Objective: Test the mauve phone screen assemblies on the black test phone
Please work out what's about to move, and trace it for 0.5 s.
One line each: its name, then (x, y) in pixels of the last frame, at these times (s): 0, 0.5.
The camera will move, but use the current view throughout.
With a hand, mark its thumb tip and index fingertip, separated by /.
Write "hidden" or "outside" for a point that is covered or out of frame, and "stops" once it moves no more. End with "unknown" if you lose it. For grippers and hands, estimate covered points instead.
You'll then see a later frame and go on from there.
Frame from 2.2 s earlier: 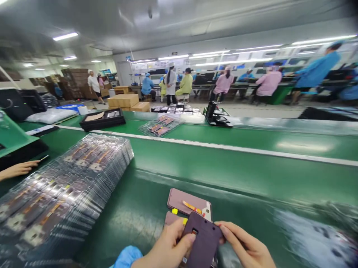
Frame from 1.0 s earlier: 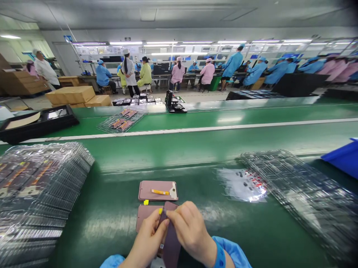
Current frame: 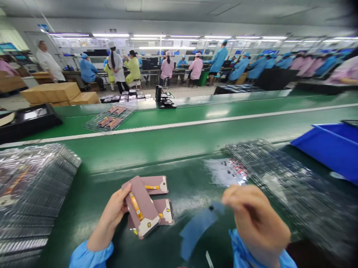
mauve phone screen assembly: (141, 206) (133, 203)
clear protective film: (199, 227) (225, 169)
left hand: (135, 186)/(136, 189) (125, 194)/(126, 189)
right hand: (234, 201)/(230, 206) (235, 162)/(240, 161)

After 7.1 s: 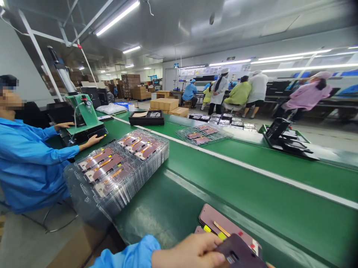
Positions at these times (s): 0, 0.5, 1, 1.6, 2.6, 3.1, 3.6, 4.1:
mauve phone screen assembly: (239, 257) (237, 264) outside outside (224, 244) (206, 219) (214, 230) (224, 245)

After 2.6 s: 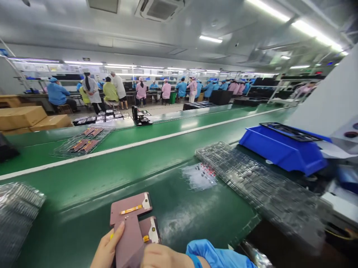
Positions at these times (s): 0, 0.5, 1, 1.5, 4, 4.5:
mauve phone screen assembly: (129, 243) (117, 235) (124, 237) (131, 240) hidden hidden
mauve phone screen assembly: hidden hidden hidden hidden (139, 252) (149, 257)
clear protective film: hidden (191, 181) (197, 174) hidden hidden hidden
left hand: (129, 226)/(131, 231) (107, 220)/(110, 215) unknown
right hand: outside (200, 159)/(198, 162) (201, 163)/(205, 160) outside/(146, 243) (147, 253)/(141, 263) (142, 223)/(137, 225)

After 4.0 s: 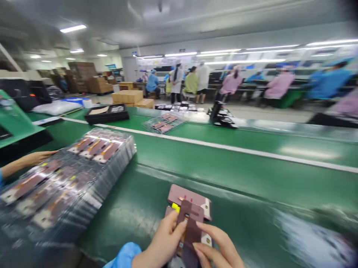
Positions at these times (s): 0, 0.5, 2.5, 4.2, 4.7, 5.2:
mauve phone screen assembly: (188, 232) (194, 246) (157, 202) (52, 191) hidden hidden
mauve phone screen assembly: (31, 182) hidden hidden hidden (179, 221) (195, 226)
left hand: (191, 223)/(193, 222) (199, 238)/(201, 236) (165, 198)/(160, 191) unknown
right hand: (207, 246)/(198, 247) (209, 217)/(203, 214) (336, 221)/(345, 223) unknown

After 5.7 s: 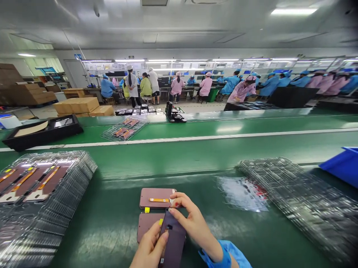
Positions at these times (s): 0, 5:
mauve phone screen assembly: (48, 183) (117, 213)
left hand: (169, 232)/(172, 224) (104, 219)/(108, 221)

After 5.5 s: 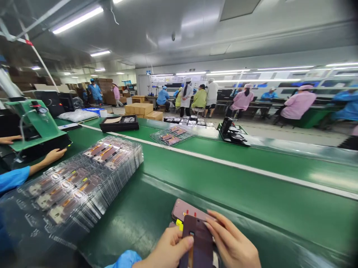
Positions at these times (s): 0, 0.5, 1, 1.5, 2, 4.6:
mauve phone screen assembly: (196, 244) (199, 257) (200, 253) (194, 253) (176, 217) hidden
mauve phone screen assembly: (106, 153) (106, 153) (106, 153) (106, 153) hidden (115, 142)
left hand: (194, 238)/(202, 243) (204, 246)/(207, 253) (205, 242)/(208, 248) (197, 229)/(198, 242) (171, 200)/(174, 197) (119, 142)/(116, 145)
right hand: (211, 231)/(202, 224) (202, 220)/(202, 226) (205, 253)/(194, 246) (196, 265)/(187, 267) outside unknown

